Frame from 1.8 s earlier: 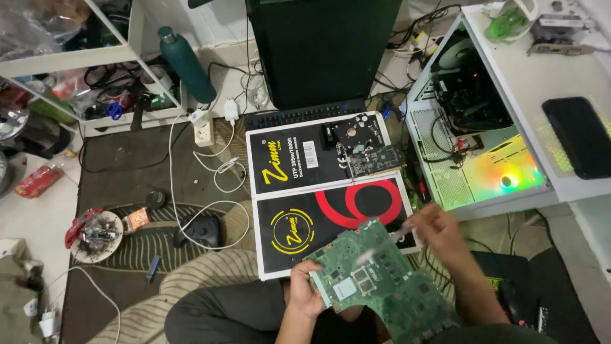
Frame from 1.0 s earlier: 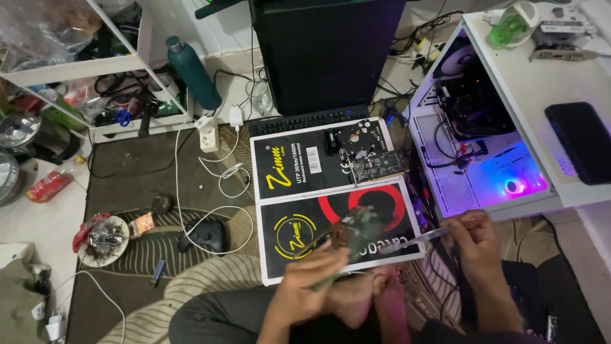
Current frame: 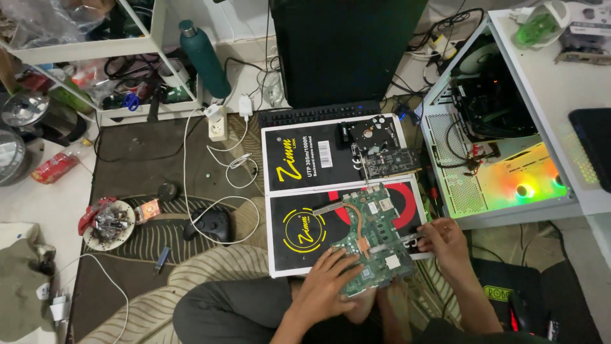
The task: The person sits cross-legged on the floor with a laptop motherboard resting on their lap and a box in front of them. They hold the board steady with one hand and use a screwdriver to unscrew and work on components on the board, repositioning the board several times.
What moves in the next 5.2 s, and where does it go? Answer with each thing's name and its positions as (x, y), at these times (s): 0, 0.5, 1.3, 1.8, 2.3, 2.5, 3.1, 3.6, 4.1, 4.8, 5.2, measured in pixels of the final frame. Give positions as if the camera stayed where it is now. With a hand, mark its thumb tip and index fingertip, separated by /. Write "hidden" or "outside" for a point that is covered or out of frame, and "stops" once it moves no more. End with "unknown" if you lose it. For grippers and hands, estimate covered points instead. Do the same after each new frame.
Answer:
slim brush-like tool: (409, 239) (400, 244) (407, 237) (394, 251) (398, 249) (398, 246) (391, 249) (396, 245) (387, 261) (388, 254) (388, 253)
left hand: (353, 305)/(362, 268) (382, 293)/(370, 237) (382, 290)/(367, 236) stops
right hand: (430, 228)/(435, 225) (424, 231)/(427, 227) (435, 225)/(439, 222) (417, 236)/(420, 233) (420, 232)/(421, 231) (419, 233)/(422, 231) (413, 233)/(416, 231) (420, 232)/(425, 228) (405, 244)/(408, 239) (403, 240)/(408, 235) (407, 238)/(410, 231)

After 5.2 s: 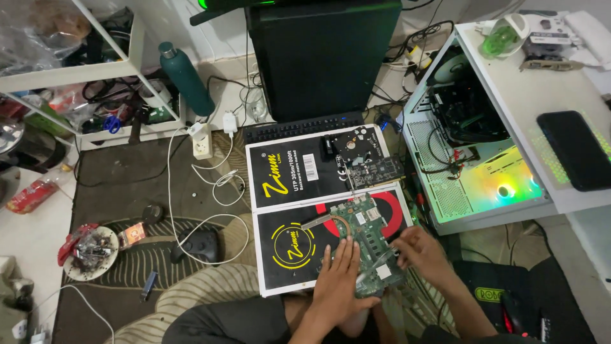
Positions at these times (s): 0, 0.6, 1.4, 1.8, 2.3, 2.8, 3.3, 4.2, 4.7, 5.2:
slim brush-like tool: (380, 262) (385, 259) (381, 269) (382, 267) (400, 243) (400, 241) (393, 251) (390, 246) (394, 236) (404, 232)
right hand: (397, 246)/(401, 239) (405, 240)/(409, 235) (396, 250)/(399, 248) (402, 249)/(405, 244) (420, 231)/(423, 230) (425, 228)/(430, 226) (413, 229)/(417, 230) (411, 231)/(415, 226) (417, 223)/(419, 219) (403, 233)/(412, 215)

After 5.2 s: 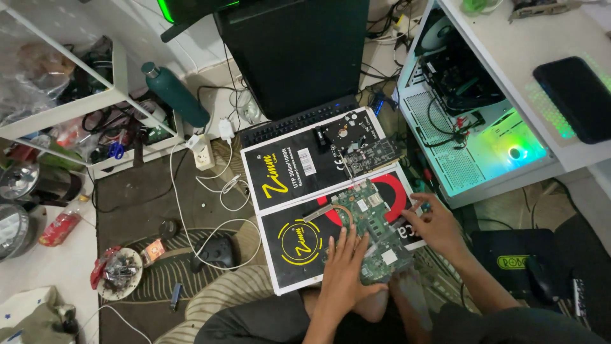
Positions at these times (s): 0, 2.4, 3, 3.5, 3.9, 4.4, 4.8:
left hand: (382, 289)/(367, 236) (380, 278)/(379, 243) (342, 284)/(344, 284) (357, 276)/(368, 269) (365, 261)/(366, 237) (376, 267)/(366, 230) (379, 270)/(366, 232)
right hand: (406, 218)/(413, 198) (370, 279)/(361, 248) (420, 276)/(438, 284) (426, 261)/(441, 266) (445, 203)/(453, 189) (435, 206)/(437, 197) (423, 208)/(419, 200)

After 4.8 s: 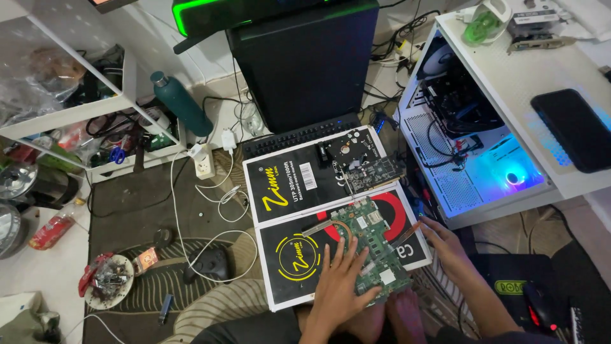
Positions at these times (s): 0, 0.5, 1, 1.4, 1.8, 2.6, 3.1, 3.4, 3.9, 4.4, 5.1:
slim brush-like tool: (407, 234) (407, 234) (407, 234) (406, 235) (405, 236) (390, 255) (394, 236) (393, 231) (379, 257) (385, 243) (377, 247)
left hand: (379, 290)/(366, 251) (379, 290)/(365, 250) (380, 291)/(366, 249) (380, 292)/(366, 250) (373, 279)/(373, 258) (377, 286)/(361, 248) (380, 295)/(358, 245) (379, 295)/(354, 243) (386, 299)/(350, 238) (385, 299)/(360, 248) (383, 298)/(355, 246)
right hand: (423, 228)/(419, 220) (421, 228)/(416, 218) (423, 228)/(416, 218) (415, 234)/(413, 227) (414, 234)/(415, 220) (411, 232)/(411, 231) (417, 217)/(418, 216) (415, 212)/(415, 212) (399, 224)/(401, 226) (409, 217)/(409, 222) (401, 221)/(405, 223)

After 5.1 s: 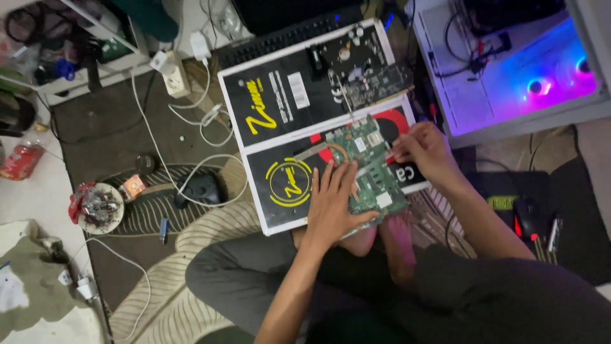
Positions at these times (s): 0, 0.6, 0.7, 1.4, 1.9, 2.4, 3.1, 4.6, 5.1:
slim brush-like tool: (379, 161) (383, 168) (383, 167) (382, 173) (392, 155) (386, 171) (387, 174) (396, 146) (378, 181)
right hand: (408, 132)/(411, 133) (415, 141)/(418, 139) (413, 142)/(416, 140) (409, 144)/(410, 145) (423, 135)/(422, 135) (415, 146)/(414, 144) (414, 148)/(415, 149) (429, 130)/(429, 129) (406, 149)/(407, 152)

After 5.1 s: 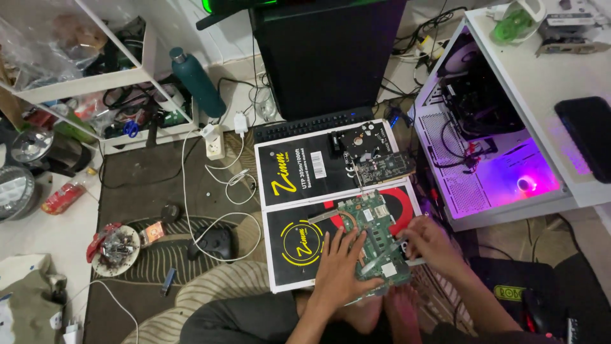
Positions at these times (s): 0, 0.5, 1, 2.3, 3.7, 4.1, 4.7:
green laptop motherboard: (368, 245) (366, 243) (367, 253) (367, 261) (369, 245) stops
slim brush-like tool: (384, 254) (401, 230) (416, 235) hidden (402, 229) (403, 225) (392, 227)
left hand: (384, 282)/(364, 231) (382, 283)/(362, 233) (382, 290)/(362, 235) (383, 300)/(361, 243) (380, 283)/(363, 231) (386, 283)/(365, 233) (385, 284)/(363, 234)
right hand: (409, 227)/(410, 230) (429, 220)/(426, 218) (459, 242)/(463, 244) outside (418, 224)/(418, 224) (435, 206)/(436, 208) (427, 205)/(427, 209)

